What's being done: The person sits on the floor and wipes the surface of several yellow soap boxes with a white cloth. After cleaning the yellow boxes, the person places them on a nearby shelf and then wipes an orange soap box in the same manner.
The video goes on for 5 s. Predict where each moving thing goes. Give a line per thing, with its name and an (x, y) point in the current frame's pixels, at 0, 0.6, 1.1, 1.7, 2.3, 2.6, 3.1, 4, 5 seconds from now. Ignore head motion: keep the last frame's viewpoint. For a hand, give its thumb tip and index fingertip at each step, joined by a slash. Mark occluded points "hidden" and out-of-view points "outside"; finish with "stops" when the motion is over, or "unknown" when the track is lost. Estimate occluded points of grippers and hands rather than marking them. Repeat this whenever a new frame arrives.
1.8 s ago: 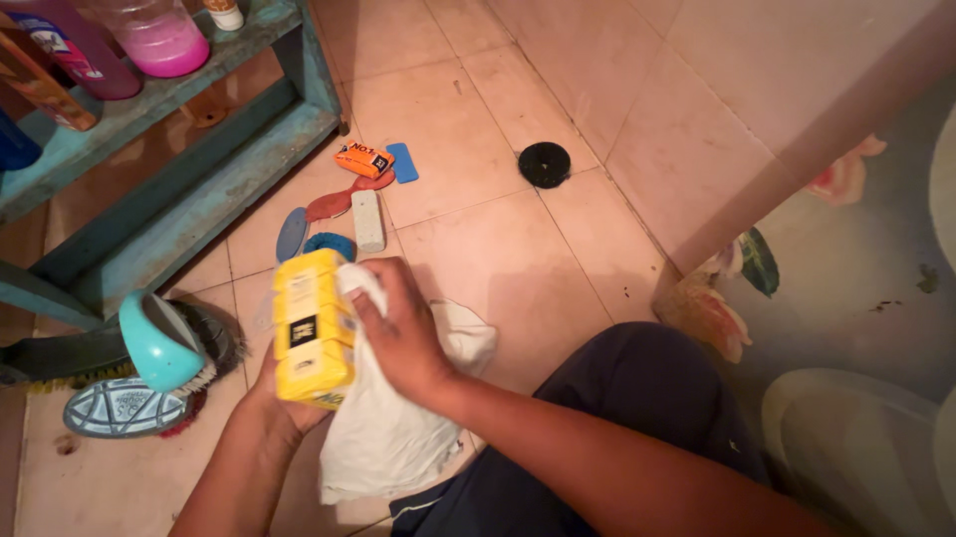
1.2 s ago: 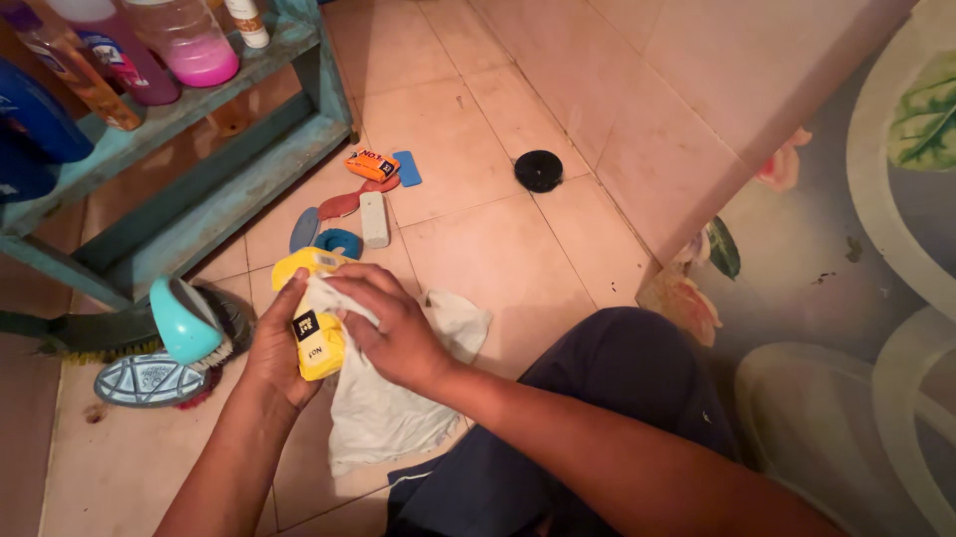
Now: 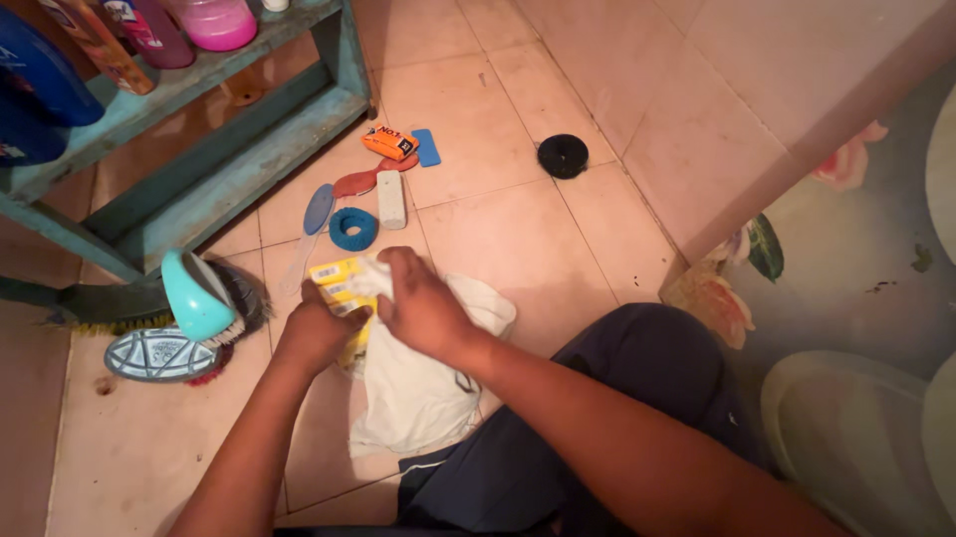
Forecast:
yellow soap multipack: (345, 310) (367, 302) (347, 304) (356, 315) (342, 326) (355, 314) (350, 316) (349, 312) (345, 309)
left hand: (365, 311)/(320, 293) (359, 360)/(349, 257) (356, 348)/(350, 293) (331, 351)/(327, 318) (344, 334)/(343, 301) (355, 341)/(340, 287) (356, 353)/(351, 297) (356, 354)/(349, 296) (341, 362)/(319, 267)
right hand: (382, 299)/(387, 260) (388, 338)/(354, 306) (392, 323)/(361, 298) (389, 311)/(369, 303) (393, 303)/(355, 289) (380, 331)/(342, 312) (373, 326)/(347, 306) (375, 328)/(346, 303) (361, 337)/(336, 316)

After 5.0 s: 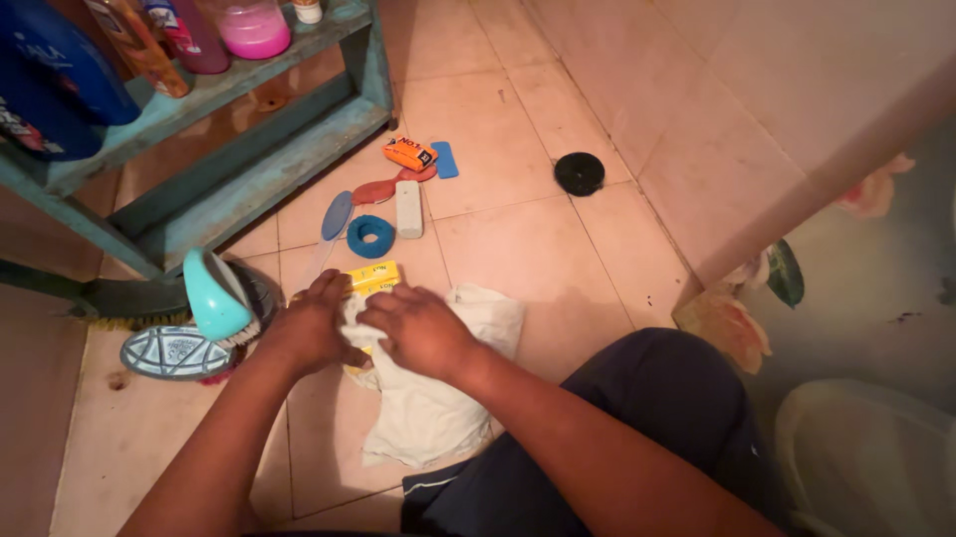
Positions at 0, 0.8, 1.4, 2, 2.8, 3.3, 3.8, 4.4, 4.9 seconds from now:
white cloth: (435, 382) (434, 380) (438, 365) (444, 379) (441, 375) (440, 374) (441, 376) (445, 361) (443, 365)
left hand: (362, 369)/(346, 273) (357, 368)/(338, 255) (356, 371)/(343, 259) (353, 371)/(346, 270) (353, 371)/(346, 264) (352, 372)/(345, 269) stops
right hand: (385, 345)/(362, 323) (376, 352)/(344, 334) (386, 299)/(355, 267) (405, 348)/(363, 337) (381, 343)/(343, 320) (416, 309)/(375, 287) (393, 342)/(353, 315) (404, 310)/(367, 278) (403, 324)/(360, 296)

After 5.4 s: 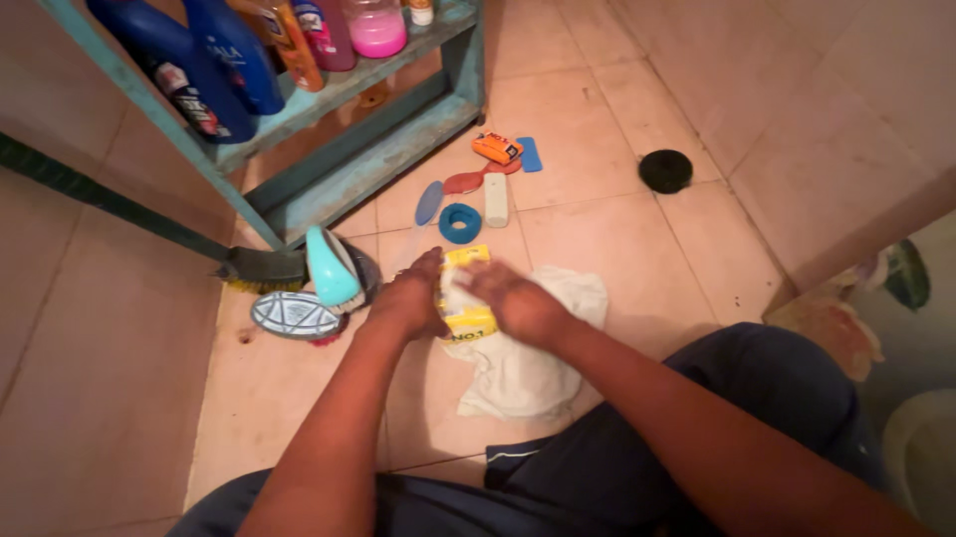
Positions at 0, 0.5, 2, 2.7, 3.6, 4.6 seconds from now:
right hand: (496, 301)/(457, 279) (503, 311)/(457, 295) (483, 282)/(455, 250) (507, 314)/(465, 302) (478, 332)/(453, 302) (468, 329)/(444, 311)

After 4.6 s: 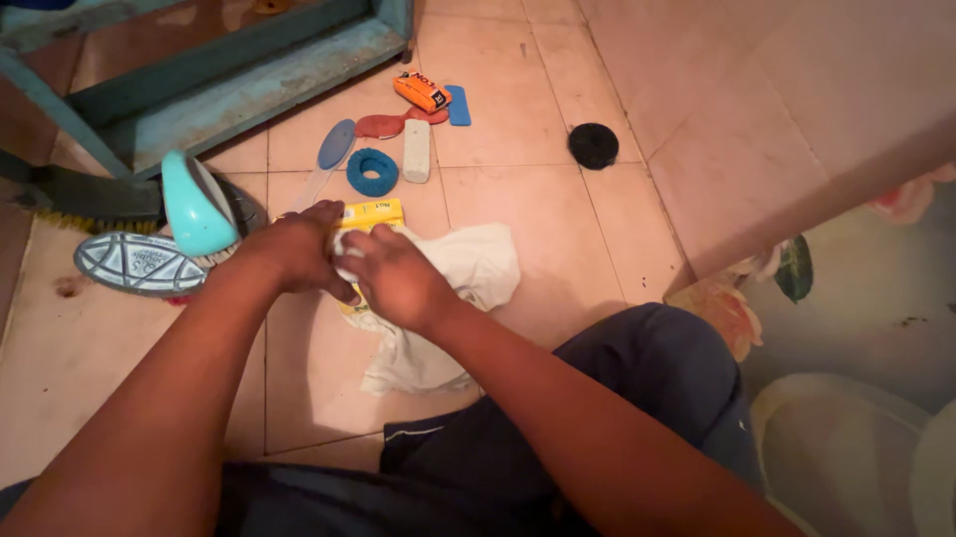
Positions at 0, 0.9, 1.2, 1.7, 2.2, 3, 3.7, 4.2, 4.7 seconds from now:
yellow soap multipack: (367, 255) (382, 252) (388, 250) (362, 230) (357, 262) (359, 261) (368, 258) (377, 257) (378, 255)
left hand: (347, 306)/(336, 204) (381, 303)/(367, 195) (391, 298)/(371, 200) (381, 259)/(329, 208) (328, 300)/(323, 225) (349, 304)/(348, 237) (361, 311)/(364, 229) (366, 312)/(357, 245) (372, 310)/(366, 231)
right hand: (369, 282)/(341, 259) (420, 242)/(419, 219) (427, 237)/(419, 233) (410, 233)/(397, 215) (399, 241)/(396, 216) (393, 250)/(355, 215) (408, 254)/(381, 230) (380, 278)/(345, 248) (417, 233)/(388, 200)

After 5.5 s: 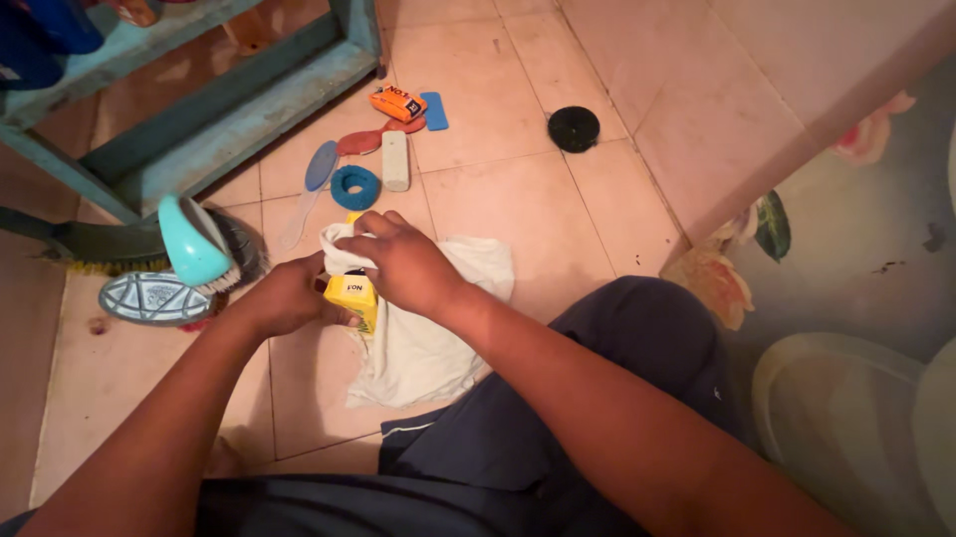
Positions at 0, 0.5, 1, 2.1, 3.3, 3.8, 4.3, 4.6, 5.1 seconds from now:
yellow soap multipack: (354, 274) (352, 275) (355, 271) (356, 275) (362, 272) (370, 271) (379, 263) (378, 270) (381, 271)
white cloth: (421, 321) (421, 322) (426, 322) (418, 320) (422, 317) (424, 311) (433, 311) stops
left hand: (354, 327)/(346, 267) (352, 326)/(343, 275) (338, 324)/(336, 295) (341, 328)/(336, 279) (360, 317)/(351, 202) (365, 317)/(368, 206) stops
right hand: (375, 274)/(337, 246) (370, 279)/(335, 257) (370, 268)/(342, 247) (367, 272)/(340, 246) (375, 270)/(355, 241) (395, 252)/(370, 236) (406, 279)/(370, 269) (401, 243)/(370, 222) (400, 239)/(369, 218)

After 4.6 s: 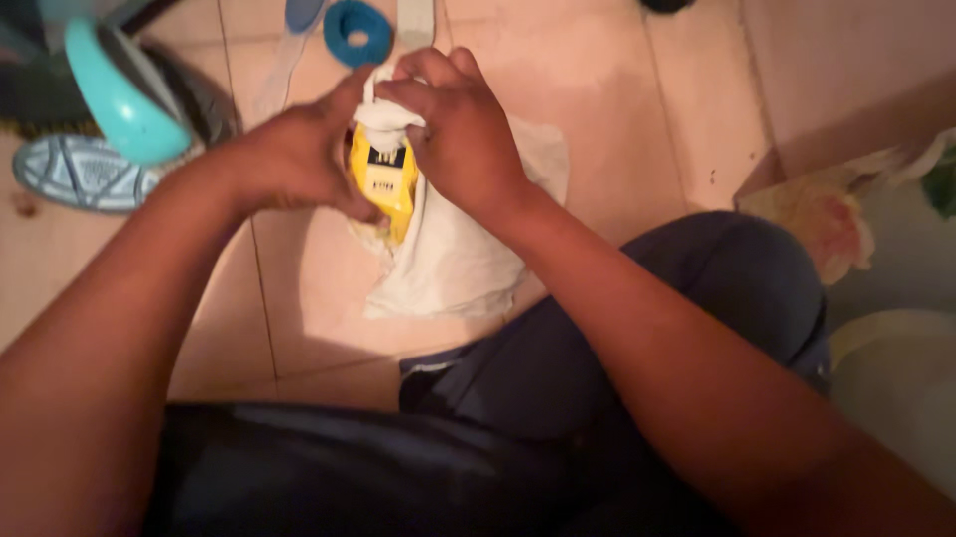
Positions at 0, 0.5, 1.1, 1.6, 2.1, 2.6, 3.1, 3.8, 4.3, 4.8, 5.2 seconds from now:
yellow soap multipack: (385, 164) (389, 165) (385, 161) (383, 163) (396, 152) (395, 152) (386, 157) (384, 155) (350, 142) (372, 130) (264, 44)
white cloth: (456, 224) (462, 224) (461, 220) (458, 221) (474, 192) (481, 186) (470, 212) (457, 227) (454, 221) (459, 211) (436, 193)
left hand: (374, 225)/(372, 64) (375, 223)/(374, 65) (376, 227)/(370, 67) (380, 224)/(386, 71) (389, 212)/(399, 70) (389, 211)/(389, 67) (382, 222)/(377, 75) (412, 201)/(354, 70) (372, 167)/(346, 142) (378, 148)/(360, 126) (268, 64)/(284, 40)
right hand: (420, 130)/(380, 93) (419, 124)/(379, 86) (411, 148)/(378, 109) (404, 163)/(375, 115) (419, 131)/(395, 90) (411, 131)/(388, 87) (419, 101)/(402, 62) (406, 133)/(408, 73) (391, 150)/(393, 86) (428, 100)/(442, 54) (355, 138)/(337, 57)

